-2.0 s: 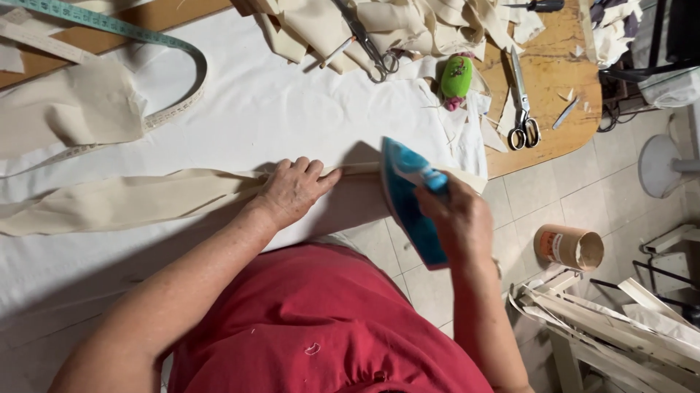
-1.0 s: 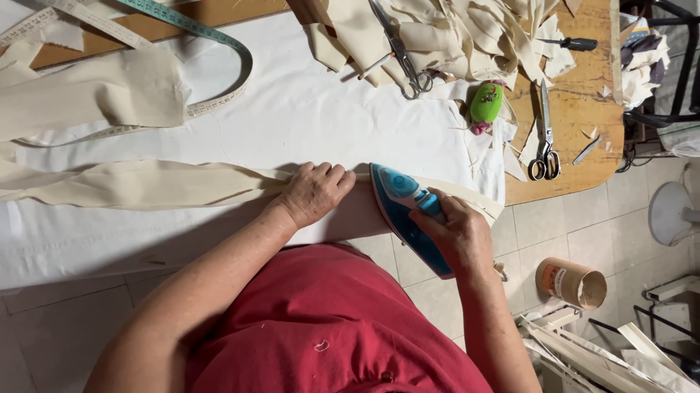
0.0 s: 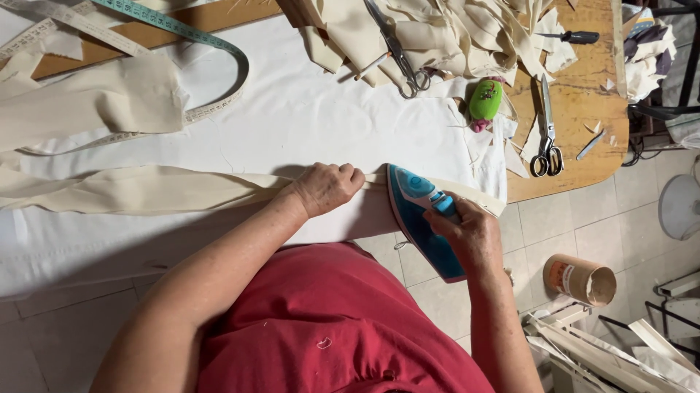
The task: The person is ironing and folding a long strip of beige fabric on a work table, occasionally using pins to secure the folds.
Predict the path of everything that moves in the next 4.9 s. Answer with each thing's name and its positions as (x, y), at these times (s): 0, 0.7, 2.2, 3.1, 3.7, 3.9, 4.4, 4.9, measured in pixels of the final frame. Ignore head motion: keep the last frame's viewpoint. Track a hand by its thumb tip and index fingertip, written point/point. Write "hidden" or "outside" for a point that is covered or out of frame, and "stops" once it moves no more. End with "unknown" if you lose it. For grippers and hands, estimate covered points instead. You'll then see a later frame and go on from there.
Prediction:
blue and white steam iron: (424, 216) (410, 212) (419, 219) (390, 207) (489, 287) (545, 306) (664, 163) (636, 122)
long beige fabric strip: (219, 189) (214, 186) (217, 186) (194, 186) (214, 188) (245, 188) (261, 188) (228, 186)
left hand: (343, 176)/(350, 179) (333, 179)/(332, 187) (333, 186)/(333, 194) (303, 198)/(294, 186) (330, 203)/(329, 182) (348, 193)/(351, 183) (349, 180)/(355, 179) (312, 213)/(312, 174)
right hand: (425, 216)/(440, 195) (410, 217)/(421, 188) (427, 226)/(433, 193) (397, 213)/(402, 180) (497, 294)/(502, 268) (553, 319)/(563, 302) (642, 189)/(666, 188) (599, 147)/(628, 137)

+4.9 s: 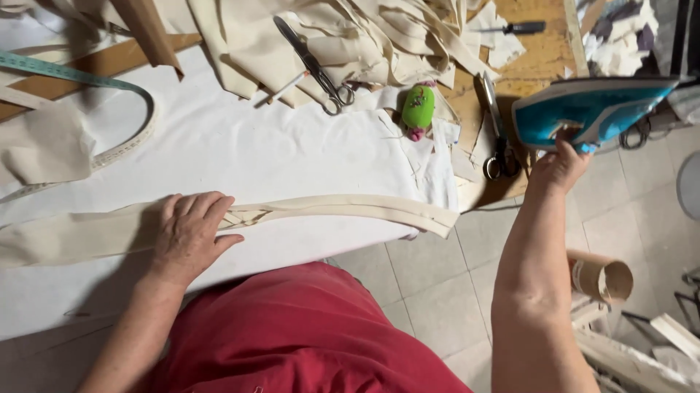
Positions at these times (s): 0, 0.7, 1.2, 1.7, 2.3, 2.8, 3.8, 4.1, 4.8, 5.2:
long beige fabric strip: (131, 228) (97, 232) (117, 239) (205, 219) (241, 211) (248, 205) (237, 211) (221, 212) (186, 220) (171, 223)
left hand: (238, 243)/(228, 205) (197, 230)/(173, 212) (200, 229)/(177, 221) (217, 225)/(203, 203) (332, 193)/(329, 168) (335, 176)/(334, 184) (344, 182)/(339, 193) (308, 200)/(311, 192) (270, 214)/(251, 197) (258, 216)/(241, 199)
right hand: (553, 141)/(584, 127) (468, 221)/(467, 230) (476, 120)/(487, 125) (485, 137)/(503, 137) (387, 167)/(384, 163) (389, 162)/(382, 163) (363, 162)/(349, 152) (333, 165)/(331, 160) (312, 195)/(315, 185) (311, 194)/(314, 183)

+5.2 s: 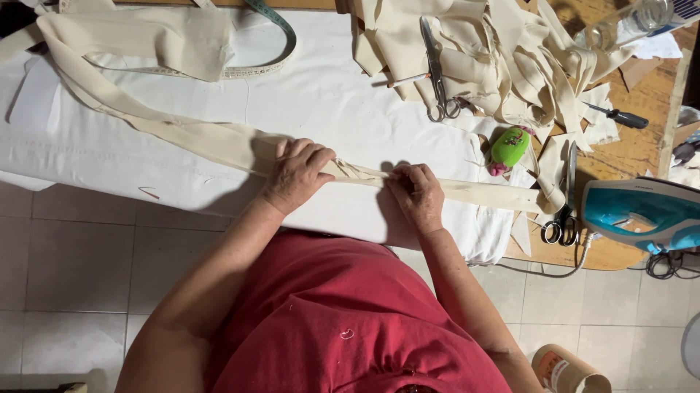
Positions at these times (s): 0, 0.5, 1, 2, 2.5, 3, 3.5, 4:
left hand: (335, 178)/(331, 157) (335, 171)/(325, 166) (334, 166)/(323, 166) (337, 174)/(324, 163) (333, 163)/(321, 162) (333, 163)/(324, 162) (340, 168)/(333, 163) (341, 161)/(333, 164)
right hand: (387, 180)/(395, 172) (385, 179)/(392, 174) (366, 171)/(369, 165) (362, 179)/(371, 163) (362, 179)/(365, 169) stops

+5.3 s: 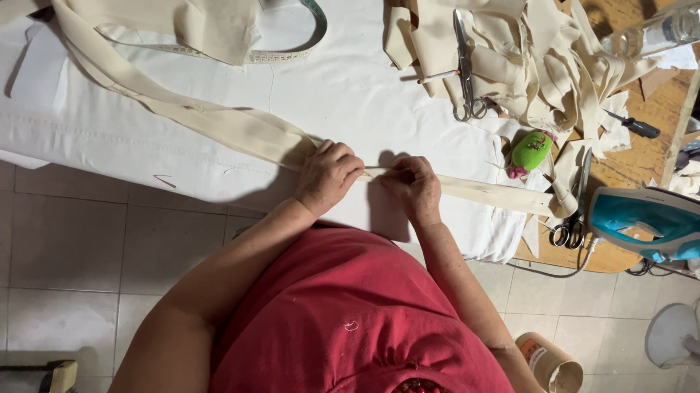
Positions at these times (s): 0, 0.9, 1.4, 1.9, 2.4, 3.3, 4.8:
long beige fabric strip: (278, 142) (279, 147) (281, 148) (282, 156) (287, 157) (285, 154) (280, 150)
left hand: (362, 169)/(358, 168) (361, 175)/(356, 181) (360, 181)/(355, 183) (364, 185)/(362, 189) (370, 179)/(365, 185) (368, 164)/(363, 166) (352, 171)/(347, 173)
right hand: (382, 181)/(394, 167) (389, 181)/(391, 180) (390, 184)/(386, 182) (412, 181)/(406, 176) (433, 185)/(437, 177) (410, 187)/(406, 182) (394, 183)/(388, 177)

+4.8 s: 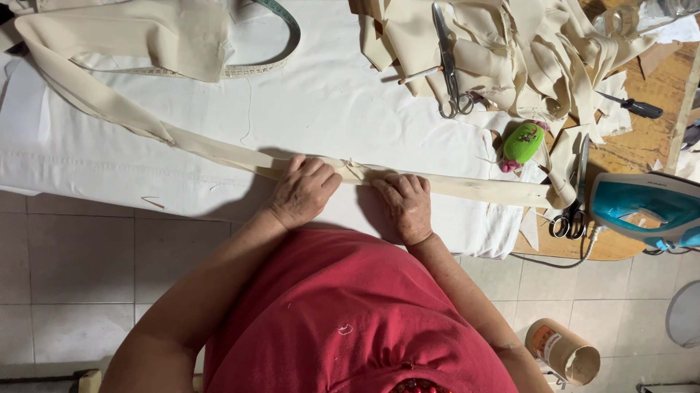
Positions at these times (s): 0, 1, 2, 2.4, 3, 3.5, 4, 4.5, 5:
left hand: (337, 179)/(332, 181) (346, 180)/(337, 179) (347, 169)/(346, 149) (354, 170)/(351, 158) (354, 170)/(350, 171) (356, 166)/(352, 160) (358, 155)/(352, 159) (354, 156)/(351, 157) (349, 162)/(350, 163)
right hand: (380, 188)/(374, 183) (380, 187)/(377, 181) (370, 192)/(363, 185) stops

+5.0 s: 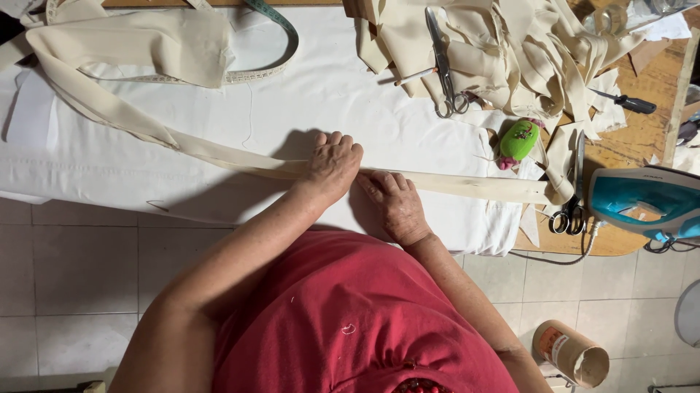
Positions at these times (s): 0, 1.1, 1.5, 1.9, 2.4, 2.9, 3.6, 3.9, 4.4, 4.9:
left hand: (348, 163)/(350, 163) (355, 171)/(351, 178) (357, 173)/(352, 177) (357, 172)/(352, 179) (356, 173)/(351, 179) (363, 175)/(367, 176) (365, 175)/(370, 174) (365, 174)/(371, 174) (362, 176)/(370, 175) (363, 178)/(360, 182)
right hand: (374, 194)/(360, 181) (376, 195)/(363, 182) (455, 188)/(449, 171) (476, 188)/(482, 172) (415, 180)/(410, 175) (416, 187)/(409, 181) (469, 188)/(462, 182) (452, 188)/(447, 184) (436, 185)/(428, 180) (430, 192)/(425, 184)

